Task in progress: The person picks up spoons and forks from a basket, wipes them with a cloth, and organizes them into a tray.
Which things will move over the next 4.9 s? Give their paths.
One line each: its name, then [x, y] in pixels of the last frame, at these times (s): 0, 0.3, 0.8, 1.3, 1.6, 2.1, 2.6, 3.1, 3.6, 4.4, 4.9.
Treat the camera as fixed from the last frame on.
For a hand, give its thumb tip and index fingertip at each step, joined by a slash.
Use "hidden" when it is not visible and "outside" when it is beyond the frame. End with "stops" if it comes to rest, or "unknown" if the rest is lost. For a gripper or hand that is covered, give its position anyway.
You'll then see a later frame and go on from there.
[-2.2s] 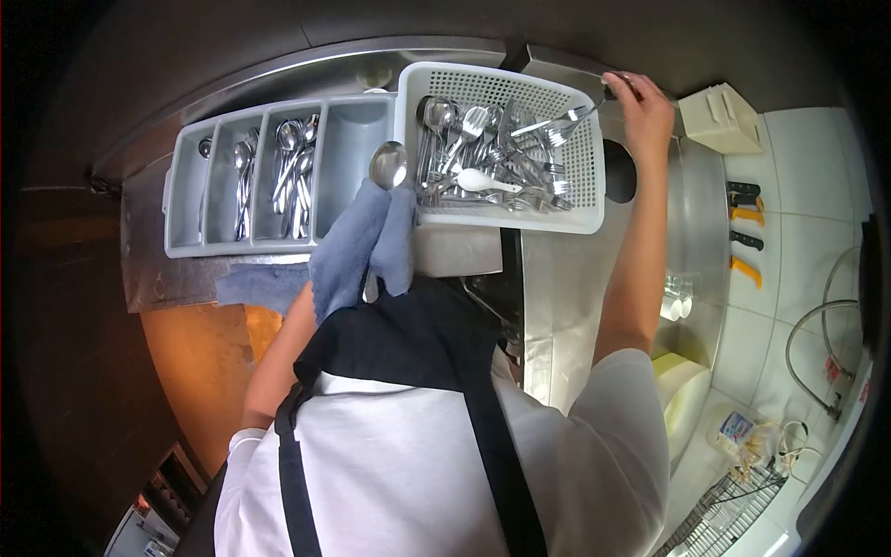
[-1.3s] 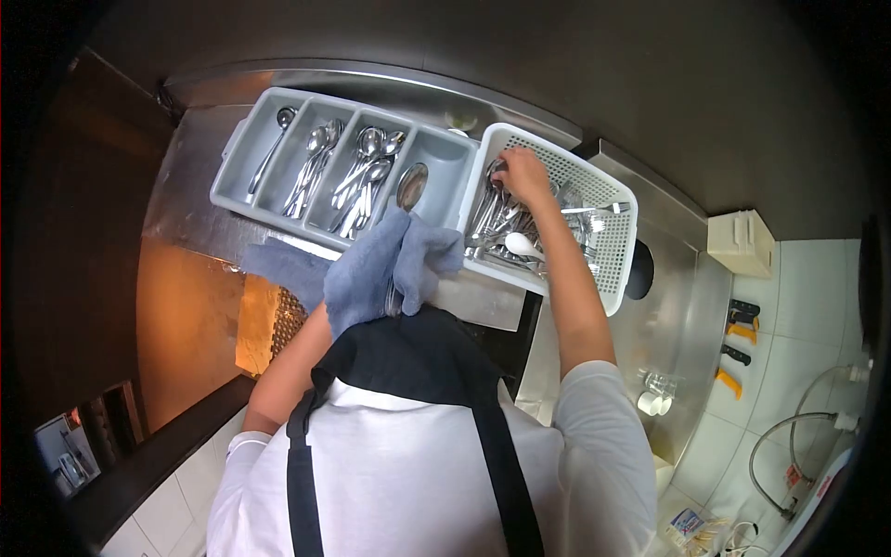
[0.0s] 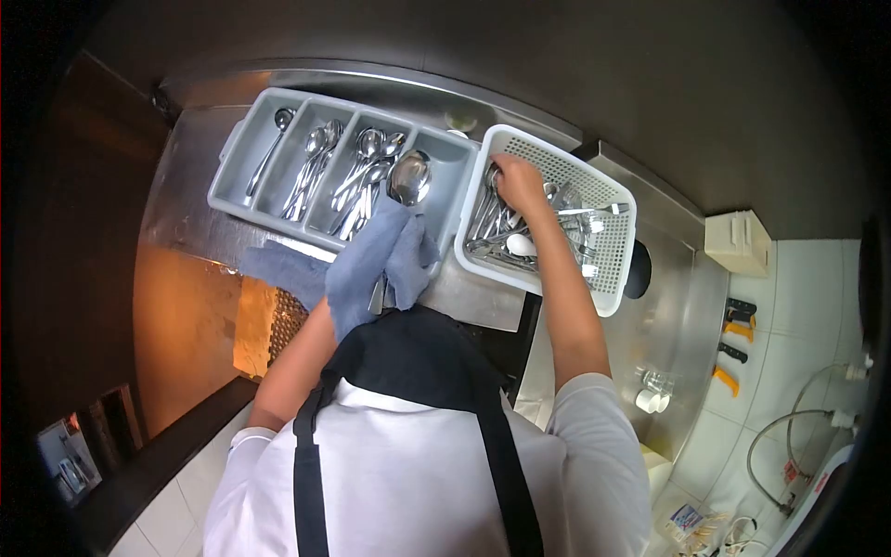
blue cloth: [369, 260] [351, 267] [370, 264] [367, 263] [351, 269] [350, 272] [371, 269] [358, 266] [378, 268] [371, 266] [361, 267]
bunch of large steel spoons: [400, 209] [392, 219] [413, 218] [400, 215] [375, 217] [377, 219] [415, 229] [384, 212] [409, 216] [402, 216] [392, 213]
steel ladle: [487, 195] [502, 185] [504, 174] hidden hidden hidden hidden hidden hidden hidden hidden
large steel spoon: hidden hidden hidden [486, 199] [485, 195] [499, 177] [466, 185] hidden hidden hidden hidden
left hand: [400, 227]/[410, 225] [408, 223]/[414, 236] [407, 190]/[436, 216] [400, 256]/[414, 230] [384, 258]/[388, 231] [384, 258]/[395, 236] [422, 212]/[453, 226] [382, 224]/[402, 223] [404, 225]/[427, 231] [403, 249]/[412, 233] [411, 248]/[422, 237]
right hand: [501, 167]/[499, 159] [516, 166]/[512, 158] [558, 143]/[552, 136] [491, 173]/[501, 166] [487, 188]/[505, 178] [512, 153]/[514, 151] [499, 137]/[494, 126] [505, 246]/[506, 236] [506, 243]/[507, 234] [525, 183]/[539, 172] [529, 168]/[530, 166]

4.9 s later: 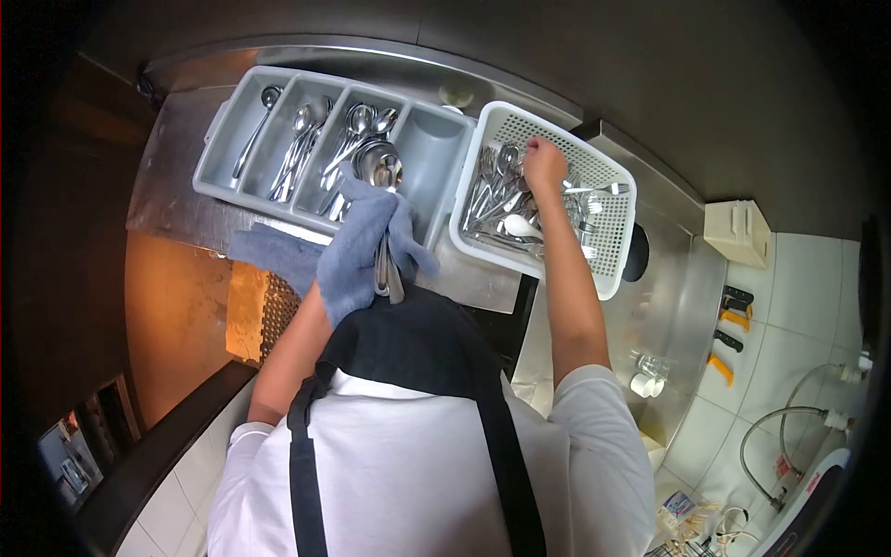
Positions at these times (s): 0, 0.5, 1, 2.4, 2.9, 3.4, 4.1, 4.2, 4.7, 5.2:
blue cloth: [351, 251] [354, 247] [361, 250] [356, 248] [376, 244] [388, 249] [366, 248] [362, 253] [353, 264] [367, 261]
bunch of large steel spoons: [383, 192] [388, 192] [398, 195] [380, 187] [418, 202] [435, 203] [397, 194] [378, 197] [373, 207] [391, 219]
small bunch of steel ladles: hidden [505, 178] [561, 130] [552, 172] [611, 149] [551, 181] hidden hidden hidden hidden
left hand: [403, 230]/[415, 217] [385, 240]/[409, 215] [411, 220]/[425, 232] [383, 211]/[396, 215] [421, 203]/[434, 223] [433, 195]/[458, 208] [384, 226]/[402, 216] [377, 224]/[399, 215] [369, 231]/[388, 221] [387, 229]/[413, 226]
right hand: [527, 146]/[528, 144] [507, 152]/[517, 151] [600, 114]/[601, 112] [568, 154]/[572, 155] [657, 150]/[662, 149] [611, 153]/[609, 147] [516, 163]/[522, 153] [562, 187]/[561, 183] [583, 224]/[587, 227] [599, 241]/[603, 244]

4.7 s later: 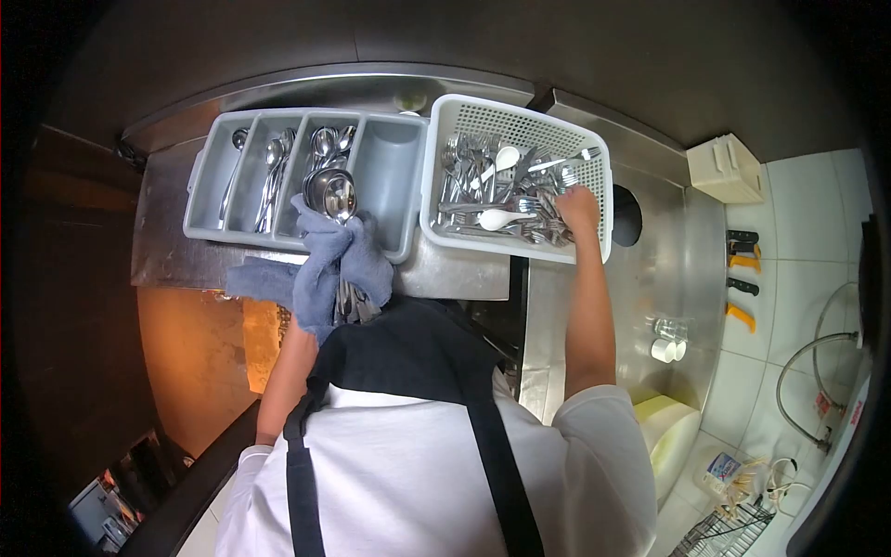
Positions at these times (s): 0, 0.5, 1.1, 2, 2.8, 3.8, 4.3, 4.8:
blue cloth: [327, 272] [336, 265] [343, 260] [213, 332] [260, 287] [178, 284] [181, 282] [188, 276]
bunch of large steel spoons: [336, 216] [352, 222] [357, 213] [77, 345] [232, 241] [172, 244] [169, 247] [183, 236]
left hand: [335, 238]/[353, 226] [349, 232]/[374, 225] [346, 235]/[361, 219] [114, 339]/[98, 323] [270, 294]/[269, 289] [188, 284]/[189, 279] [183, 286]/[185, 285] [189, 287]/[190, 288]
right hand: [561, 195]/[566, 198] [580, 209]/[585, 211] [390, 261]/[393, 242] [356, 295]/[354, 287] [252, 264]/[242, 242] [168, 245]/[176, 232] [170, 227]/[174, 227] [193, 209]/[196, 203]

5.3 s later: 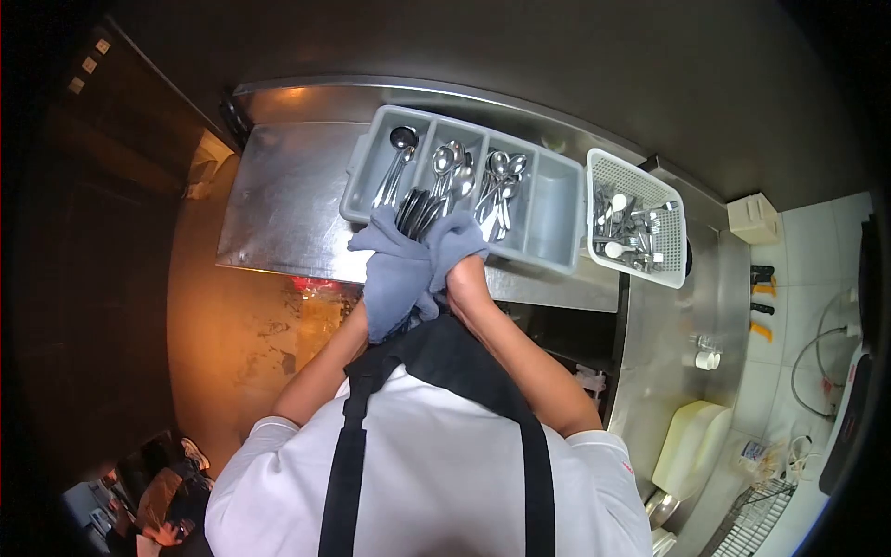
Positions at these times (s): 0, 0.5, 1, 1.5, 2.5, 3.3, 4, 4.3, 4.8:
blue cloth: [414, 265] [441, 288] [436, 290] [441, 280] [440, 275] [451, 268] [382, 264] [359, 270] [351, 268]
bunch of large steel spoons: [419, 219] [432, 233] [422, 239] [438, 236] [420, 231] [425, 220] [373, 226] [334, 228] [333, 227]
left hand: [420, 275]/[424, 275] [447, 298]/[445, 293] [441, 299]/[438, 297] [445, 300]/[446, 294] [451, 282]/[449, 284] [410, 270]/[411, 265] [396, 288]/[384, 269] [356, 263]/[355, 267] [343, 283]/[339, 283]
right hand: [447, 225]/[444, 220] [452, 252]/[453, 236] [452, 253]/[454, 236] [483, 222]/[485, 210] [443, 233]/[441, 224] [499, 208]/[481, 207] [418, 167]/[419, 159] [370, 224]/[363, 223] [352, 218]/[353, 203]

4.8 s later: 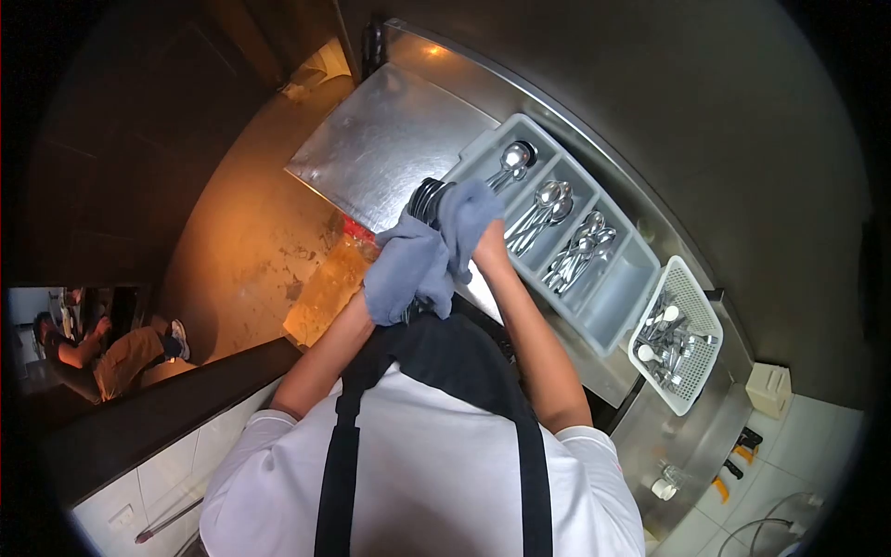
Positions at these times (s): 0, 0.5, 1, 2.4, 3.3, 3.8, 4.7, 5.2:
blue cloth: [425, 251] [448, 277] [487, 291] [450, 271] [491, 295] [489, 285] [438, 263] [453, 262]
bunch of large steel spoons: [429, 203] [460, 227] [505, 248] [458, 226] [487, 238] [505, 272] [439, 216] [457, 228]
left hand: [410, 260]/[406, 258] [454, 272]/[441, 253] [471, 312]/[463, 296] [439, 281]/[440, 270] [462, 267]/[456, 273] [485, 298]/[486, 286] [458, 298]/[445, 275] [466, 253]/[449, 228]
right hand: [451, 205]/[458, 191] [493, 248]/[490, 239] [530, 264]/[538, 249] [488, 240]/[496, 220] [559, 261]/[549, 255] [554, 232]/[561, 219] [461, 219]/[461, 211] [513, 205]/[520, 190]

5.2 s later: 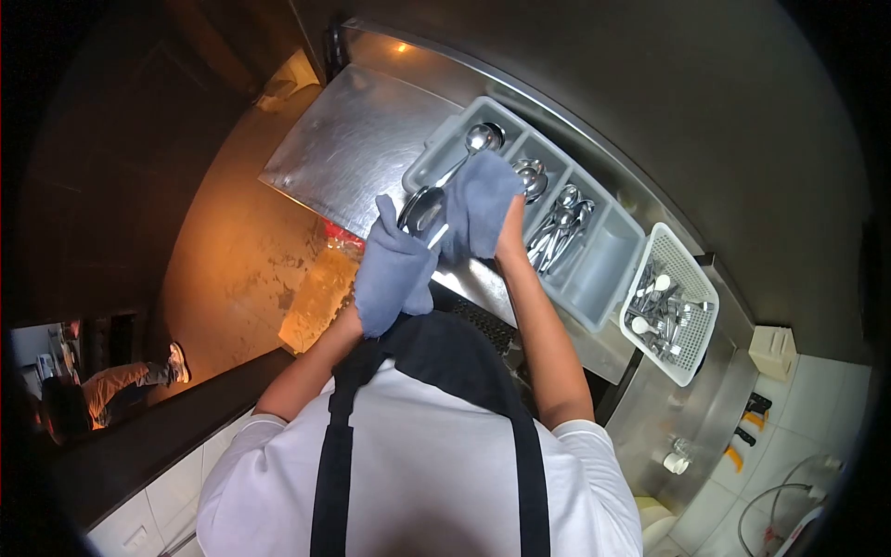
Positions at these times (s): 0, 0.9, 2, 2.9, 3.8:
bunch of large steel spoons: [420, 213] [411, 200] [399, 206] [418, 206] [422, 190]
left hand: [432, 236]/[413, 214] [405, 239]/[402, 238] [403, 252]/[400, 249] [415, 278]/[401, 268] [412, 254]/[404, 242]
right hand: [477, 185]/[484, 169] [429, 201]/[431, 187] [431, 204]/[427, 200] [441, 201]/[447, 177] [443, 186]/[439, 183]

